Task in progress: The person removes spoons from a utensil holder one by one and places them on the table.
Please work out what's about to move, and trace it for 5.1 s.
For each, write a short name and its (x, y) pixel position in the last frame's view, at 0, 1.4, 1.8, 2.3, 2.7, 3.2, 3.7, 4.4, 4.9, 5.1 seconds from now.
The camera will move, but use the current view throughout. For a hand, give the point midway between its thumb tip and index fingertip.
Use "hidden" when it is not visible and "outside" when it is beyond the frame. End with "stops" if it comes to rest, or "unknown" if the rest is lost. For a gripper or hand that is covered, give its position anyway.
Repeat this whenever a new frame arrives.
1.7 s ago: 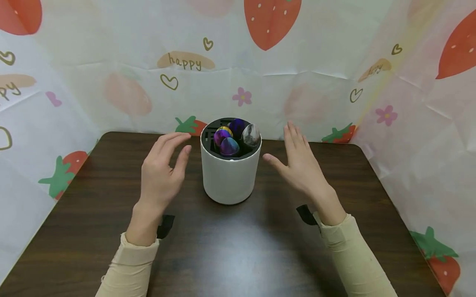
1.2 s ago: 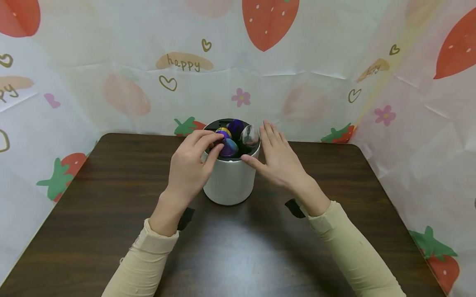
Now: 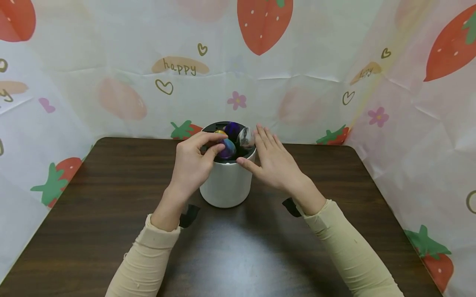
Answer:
iridescent spoon with ornate handle: (228, 149) (173, 104) (133, 105) (127, 138) (122, 160) (104, 173) (97, 183) (81, 201) stops
left hand: (225, 143) (152, 82) (113, 83) (123, 117) (124, 133) (120, 145) (115, 153) (105, 172) (102, 172) (100, 171)

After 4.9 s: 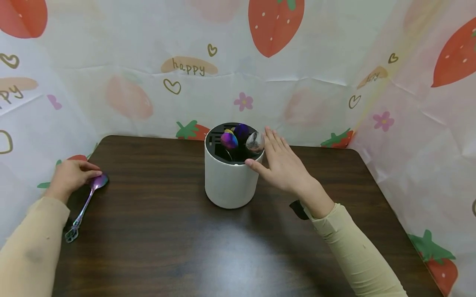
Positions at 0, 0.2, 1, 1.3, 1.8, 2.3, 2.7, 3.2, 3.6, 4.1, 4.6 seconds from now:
silver spoon with pink handle: (229, 154) (229, 154) (229, 154) (229, 154) (229, 154) (229, 154) (229, 154) (229, 154) (229, 152) (229, 148) (228, 145)
left hand: (107, 170) (106, 169) (106, 160) (115, 149) (139, 135) (172, 135) (203, 144) (227, 154) (229, 153) (229, 149) (226, 140)

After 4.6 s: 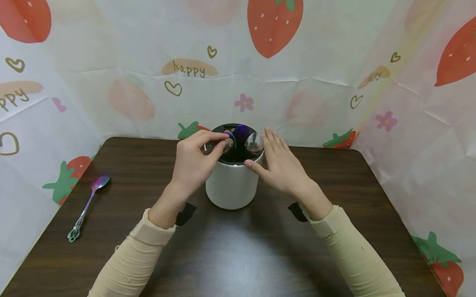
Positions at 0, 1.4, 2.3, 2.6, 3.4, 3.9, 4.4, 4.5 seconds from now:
silver spoon with pink handle: (228, 145) (188, 132) (157, 169) (152, 183) (119, 203) (109, 202) stops
left hand: (225, 141) (159, 110) (144, 141) (148, 153) (138, 169) (128, 168) stops

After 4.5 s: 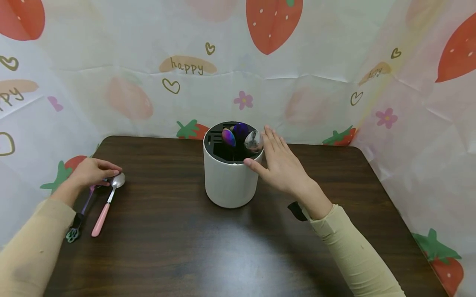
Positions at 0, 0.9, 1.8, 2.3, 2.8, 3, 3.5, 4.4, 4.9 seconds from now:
left hand: (126, 171) (125, 172) (130, 158) (134, 141) (157, 132) (171, 132) (204, 138) (227, 138) (225, 137)

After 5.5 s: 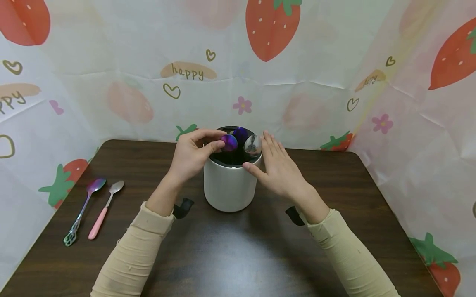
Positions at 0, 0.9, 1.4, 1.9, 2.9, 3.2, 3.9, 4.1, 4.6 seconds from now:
iridescent spoon with slim plain handle: (229, 144) (222, 136) (207, 131) (177, 123) (137, 145) (136, 160) (128, 184) (125, 189) (124, 201)
left hand: (223, 141) (212, 130) (191, 119) (152, 107) (118, 130) (124, 142) (134, 156) (136, 159) (138, 167)

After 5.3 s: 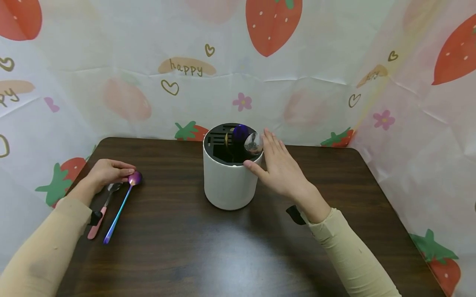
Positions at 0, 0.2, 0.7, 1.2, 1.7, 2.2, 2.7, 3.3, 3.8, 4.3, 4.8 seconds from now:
iridescent spoon with slim plain handle: (123, 205) (122, 205) (120, 206) (127, 190) stops
gold spoon: (226, 139) (226, 139) (226, 139) (226, 139) (226, 139) (226, 139) (226, 139) (226, 139) (228, 141) (234, 146) (233, 143)
left hand: (139, 168) (139, 169) (137, 169) (134, 162) (139, 147) (155, 134) (186, 131) (220, 138) (225, 142) stops

